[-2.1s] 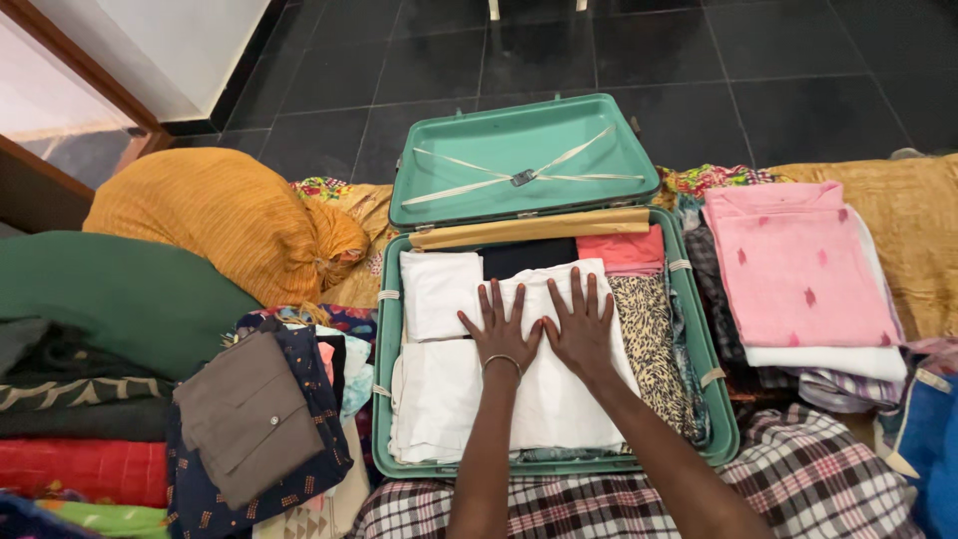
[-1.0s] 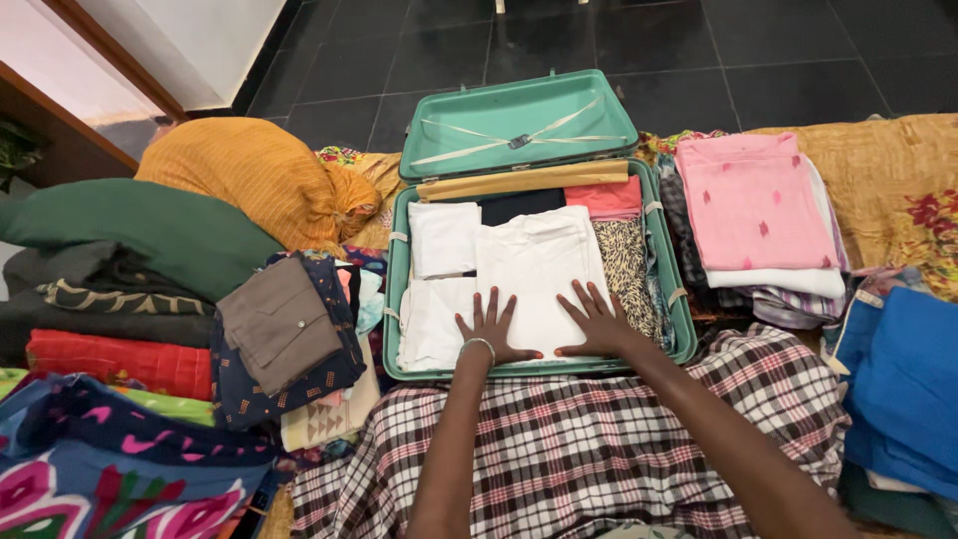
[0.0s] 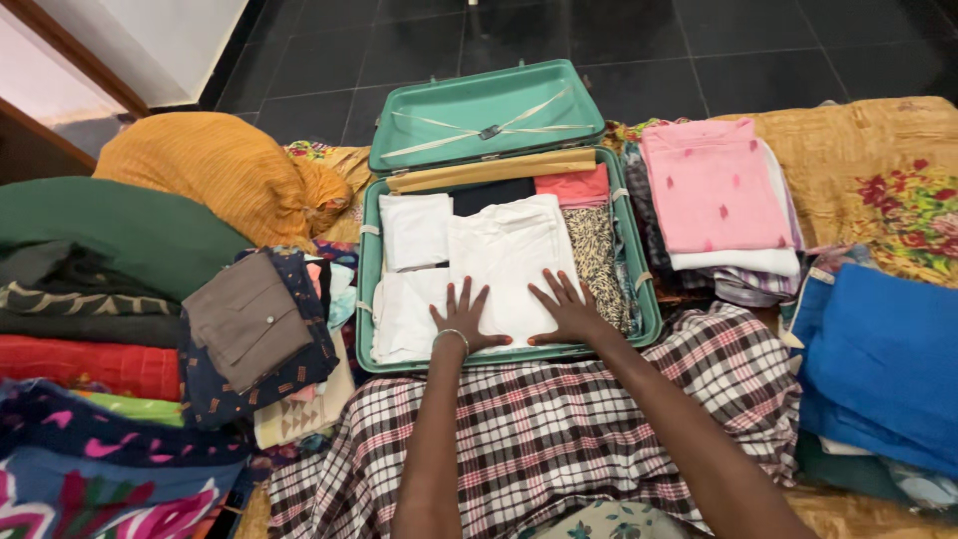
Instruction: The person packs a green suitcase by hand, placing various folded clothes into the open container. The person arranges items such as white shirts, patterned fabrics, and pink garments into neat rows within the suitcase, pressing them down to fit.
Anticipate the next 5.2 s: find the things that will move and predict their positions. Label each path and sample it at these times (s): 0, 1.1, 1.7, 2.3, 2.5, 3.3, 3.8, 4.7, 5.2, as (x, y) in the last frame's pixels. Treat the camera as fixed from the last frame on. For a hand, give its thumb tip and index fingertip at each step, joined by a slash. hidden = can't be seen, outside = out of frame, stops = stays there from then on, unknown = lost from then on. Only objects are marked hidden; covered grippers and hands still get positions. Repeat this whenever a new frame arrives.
folded pink cloth with red motifs: (714, 187) (714, 187) (714, 187) (714, 187) (716, 178) (701, 205) (732, 255) (928, 371) (920, 370)
right hand: (532, 347)/(531, 287) (548, 296)/(545, 276) (672, 245)/(672, 234) (680, 255)/(684, 219) (688, 239)/(687, 218) (733, 230)/(700, 231) (728, 270)/(709, 257) outside (887, 298)/(876, 275)

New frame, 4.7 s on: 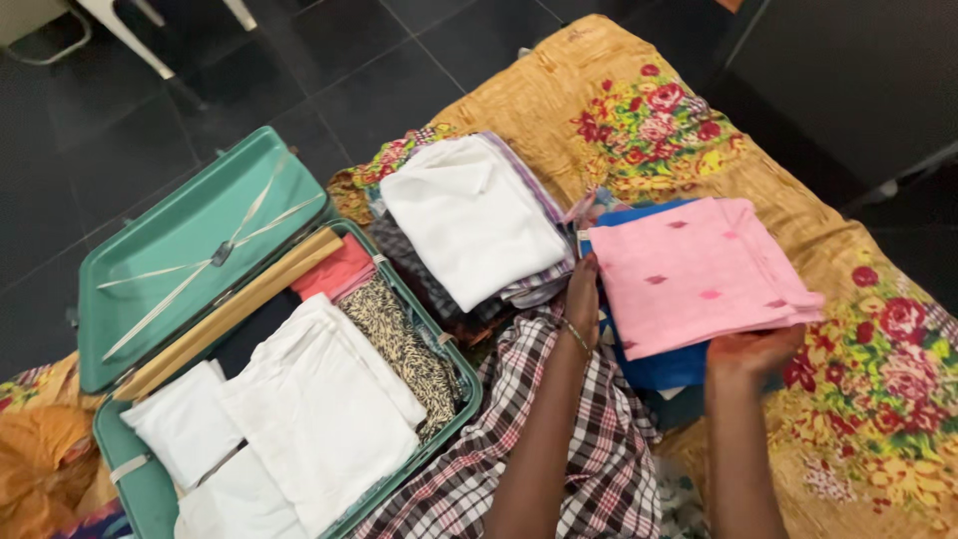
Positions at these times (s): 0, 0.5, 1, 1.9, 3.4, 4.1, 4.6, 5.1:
folded white garment: (472, 217) (472, 217) (472, 217) (458, 265) (255, 346) (313, 378) (298, 373) (299, 346)
left hand: (594, 254)/(610, 247) (533, 264)/(540, 240) (468, 302)/(447, 282) (451, 309)/(440, 294) (309, 386)/(305, 368) (360, 416)/(359, 400) (355, 397)/(357, 377) (335, 298)/(312, 265)
right hand: (815, 310)/(798, 272) (622, 267)/(609, 241) (500, 299)/(489, 295) (515, 282)/(496, 277) (372, 326)/(364, 309) (417, 370)/(412, 340) (388, 364)/(380, 360) (364, 358)/(353, 328)

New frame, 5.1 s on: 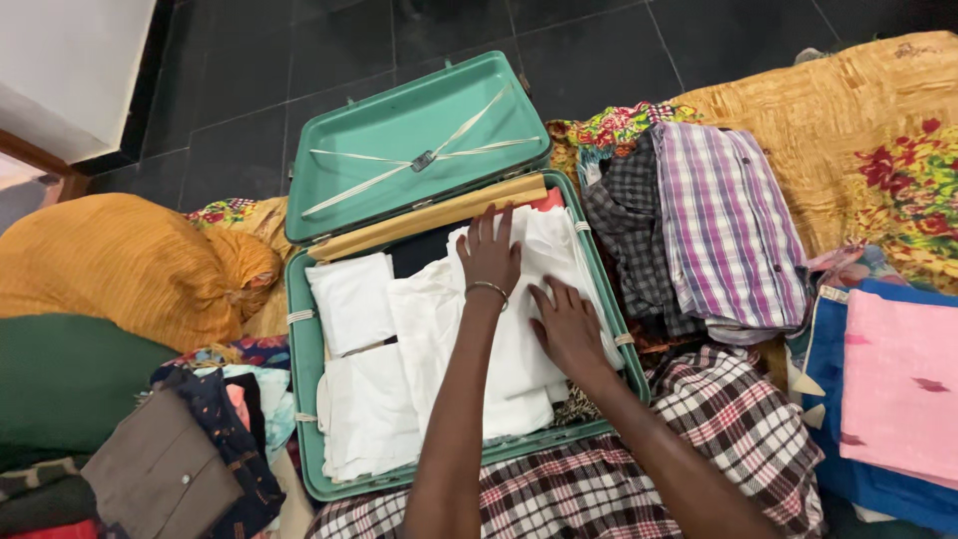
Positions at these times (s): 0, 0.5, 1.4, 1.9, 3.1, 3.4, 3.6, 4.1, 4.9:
folded white garment: (524, 296) (517, 292) (520, 280) (515, 278) (520, 285) (516, 282) stops
left hand: (517, 249)/(510, 209) (536, 250)/(523, 219) (534, 210)/(520, 182) (550, 232)/(540, 205) (560, 241)/(540, 203) (549, 248)/(517, 214) (552, 246)/(518, 210) (547, 259)/(522, 223) (530, 364)/(520, 326)
right hand: (534, 320)/(534, 286) (533, 295)/(548, 256) (527, 303)/(541, 257) (525, 307)/(544, 265) (519, 339)/(549, 270) (520, 341)/(548, 271) (519, 341)/(549, 271) (521, 343)/(548, 272) (549, 375)/(547, 321)

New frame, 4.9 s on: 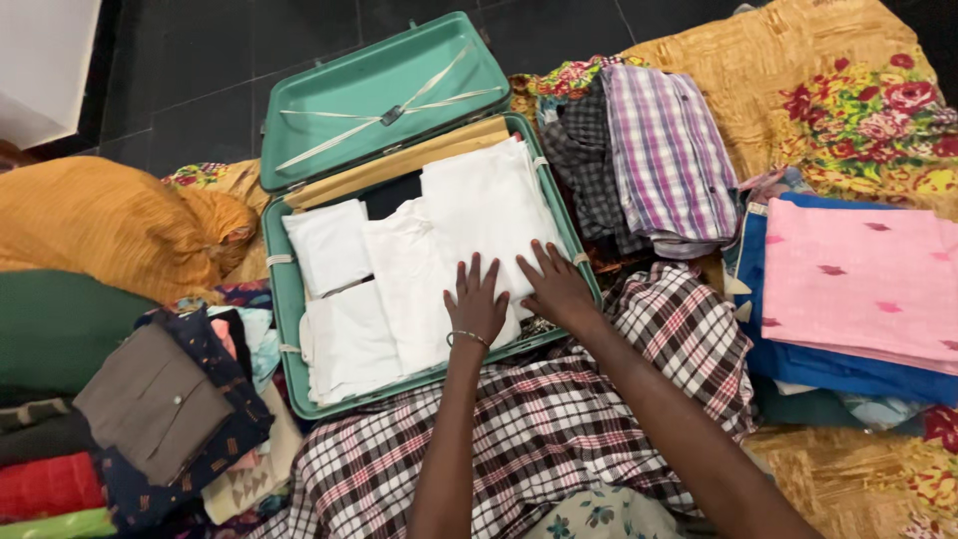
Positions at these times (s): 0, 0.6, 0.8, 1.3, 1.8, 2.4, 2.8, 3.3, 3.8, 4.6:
folded pink cloth with red motifs: (865, 284) (865, 284) (865, 284) (865, 284) (865, 284) (865, 284) (865, 284) (866, 265) (863, 270) (740, 309)
left hand: (506, 296)/(496, 262) (504, 304)/(496, 271) (506, 304)/(497, 273) (506, 300)/(497, 275) (502, 298)/(492, 280) (500, 296)/(492, 282) (558, 259)/(557, 244) (791, 273)/(772, 235) (799, 281)/(771, 261) (659, 327)/(655, 290)
right hand: (524, 305)/(520, 257) (525, 299)/(520, 263) (526, 298)/(521, 263) (523, 299)/(516, 267) (522, 279)/(520, 255) (543, 258)/(535, 242) (652, 240)/(642, 218) (837, 309)/(845, 289) (821, 321)/(820, 308) (815, 335)/(771, 297)

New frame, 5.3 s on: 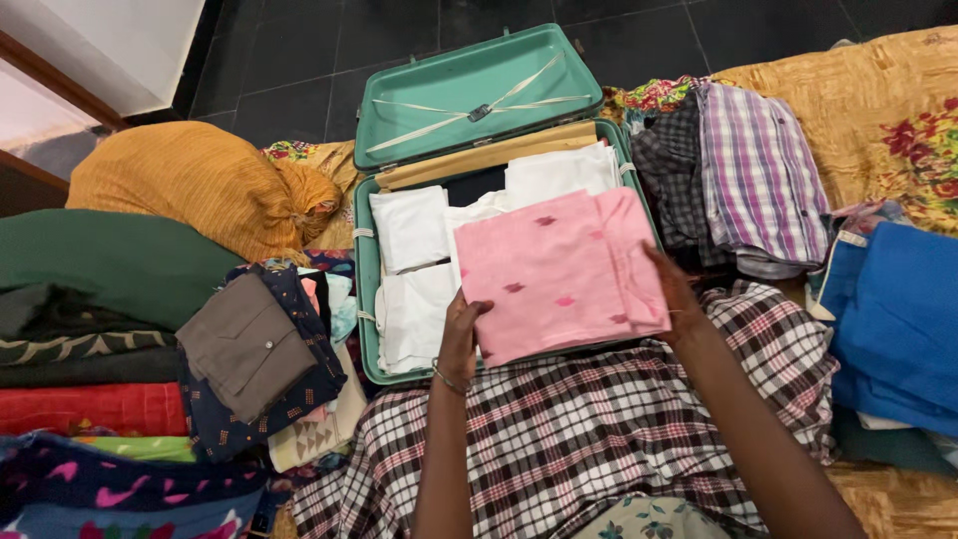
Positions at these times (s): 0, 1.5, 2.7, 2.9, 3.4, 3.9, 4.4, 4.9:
left hand: (488, 305)/(491, 280) (518, 309)/(501, 278) (529, 313)/(512, 281) (528, 313)/(513, 280) (526, 315)/(486, 266) (568, 335)/(554, 260) stops
right hand: (646, 247)/(617, 251) (606, 281)/(629, 233) (573, 284)/(569, 261) (567, 305)/(558, 267) (574, 327)/(576, 257) (577, 333)/(577, 256) stops

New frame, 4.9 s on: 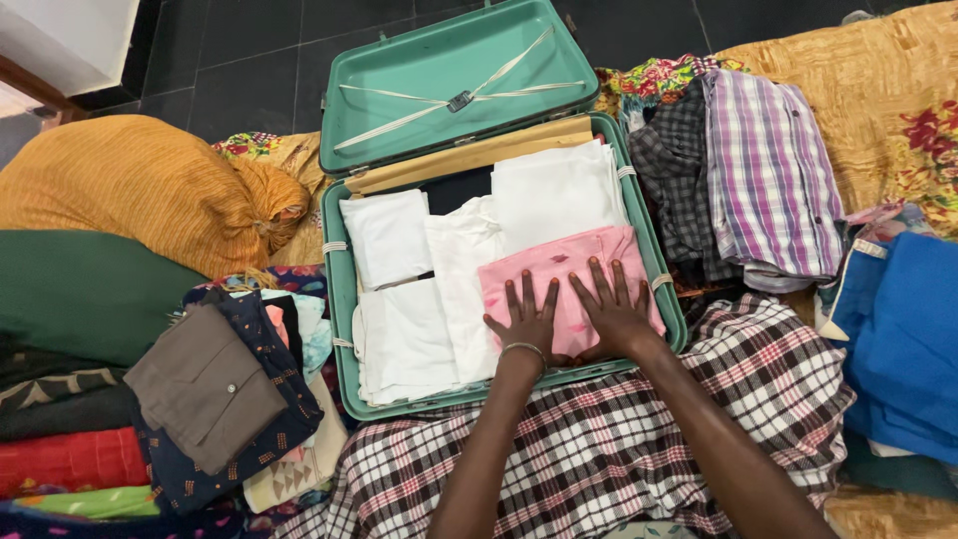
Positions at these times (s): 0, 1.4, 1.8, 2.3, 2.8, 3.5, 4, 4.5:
folded gray-brown garment with buttoned pocket: (205, 385) (205, 385) (205, 385) (205, 385) (205, 385) (216, 368) (250, 393) (381, 367)
left hand: (572, 364)/(553, 280) (547, 339)/(530, 296) (529, 345)/(516, 315) (458, 356)/(458, 337) (417, 358)/(406, 337) (252, 456)/(235, 437) (291, 449)/(299, 419) (362, 397)/(356, 368)
right hand: (580, 365)/(572, 276) (568, 325)/(574, 274) (570, 313)/(568, 280) (515, 341)/(503, 313) (446, 367)/(432, 329) (285, 379)/(285, 348) (279, 409)/(280, 373) (438, 351)/(434, 336)

